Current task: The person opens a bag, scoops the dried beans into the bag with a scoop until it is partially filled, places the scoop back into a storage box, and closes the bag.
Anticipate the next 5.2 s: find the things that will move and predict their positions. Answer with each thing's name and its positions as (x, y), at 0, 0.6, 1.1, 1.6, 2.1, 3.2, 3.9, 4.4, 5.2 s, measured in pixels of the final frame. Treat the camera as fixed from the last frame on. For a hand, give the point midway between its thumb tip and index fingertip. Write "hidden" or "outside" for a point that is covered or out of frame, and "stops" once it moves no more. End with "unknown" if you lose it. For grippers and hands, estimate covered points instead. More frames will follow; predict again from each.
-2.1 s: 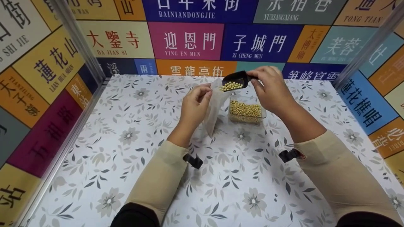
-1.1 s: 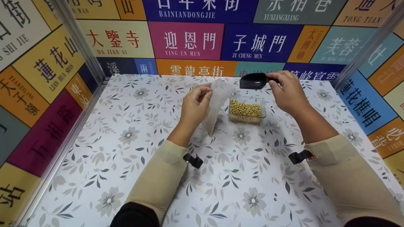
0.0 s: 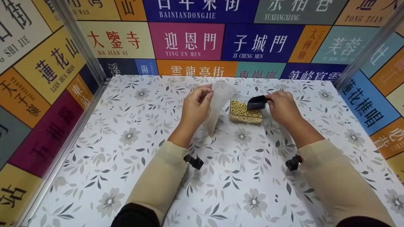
black plastic scoop: (257, 103) (252, 105) (249, 106) (247, 106) (246, 106) (252, 98) (247, 81) (240, 81) (248, 81)
right hand: (271, 97) (263, 99) (260, 99) (258, 100) (258, 100) (267, 94) (265, 77) (258, 76) (266, 76)

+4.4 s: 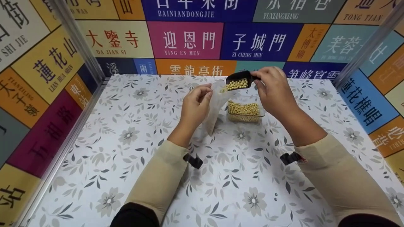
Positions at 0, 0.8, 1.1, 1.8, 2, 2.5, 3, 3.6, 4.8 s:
black plastic scoop: (239, 80) (247, 80) (256, 86) (257, 108) (256, 108) (250, 109) (247, 108) stops
right hand: (257, 75) (265, 75) (273, 82) (270, 101) (268, 102) (261, 102) (258, 103) (254, 105) (260, 102)

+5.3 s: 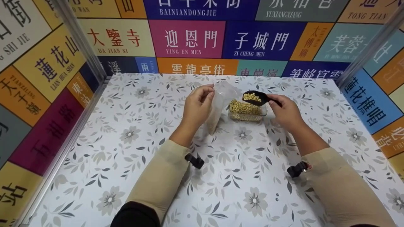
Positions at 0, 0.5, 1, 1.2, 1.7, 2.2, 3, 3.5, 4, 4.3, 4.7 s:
black plastic scoop: (256, 98) (258, 87) (242, 83) (239, 82) (238, 80) (252, 80) (258, 101) (253, 104) (248, 103) (246, 104) (245, 104)
right hand: (271, 96) (275, 84) (260, 78) (255, 76) (255, 74) (269, 75) (271, 94) (265, 97) (259, 96) (258, 97) (255, 98)

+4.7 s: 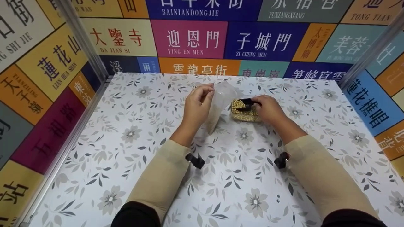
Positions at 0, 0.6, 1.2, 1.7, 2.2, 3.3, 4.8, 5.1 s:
black plastic scoop: (246, 105) (245, 103) (252, 99) (256, 93) (254, 82) (243, 81) (260, 108) (257, 109)
right hand: (257, 99) (258, 98) (267, 96) (272, 90) (272, 79) (261, 76) (272, 102) (269, 103)

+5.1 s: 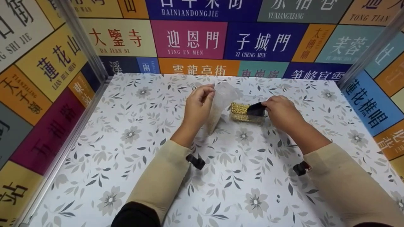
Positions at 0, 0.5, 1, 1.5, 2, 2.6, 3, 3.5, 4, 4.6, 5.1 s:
black plastic scoop: (256, 110) (251, 109) (247, 109) (244, 108) (244, 108) (253, 103) (258, 98) (256, 85) (245, 86) (246, 85) (259, 90)
right hand: (268, 103) (262, 104) (258, 105) (257, 103) (258, 103) (268, 100) (274, 95) (274, 82) (263, 81) (264, 80) (275, 85)

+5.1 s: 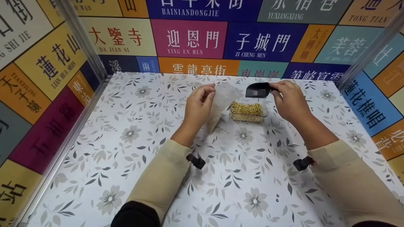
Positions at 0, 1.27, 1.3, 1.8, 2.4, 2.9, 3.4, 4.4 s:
black plastic scoop: (258, 90) (253, 104) (252, 104) (245, 104) (244, 103) (249, 100) (254, 94) (245, 86)
right hand: (274, 85) (264, 98) (263, 98) (257, 99) (256, 98) (262, 96) (270, 91) (263, 81)

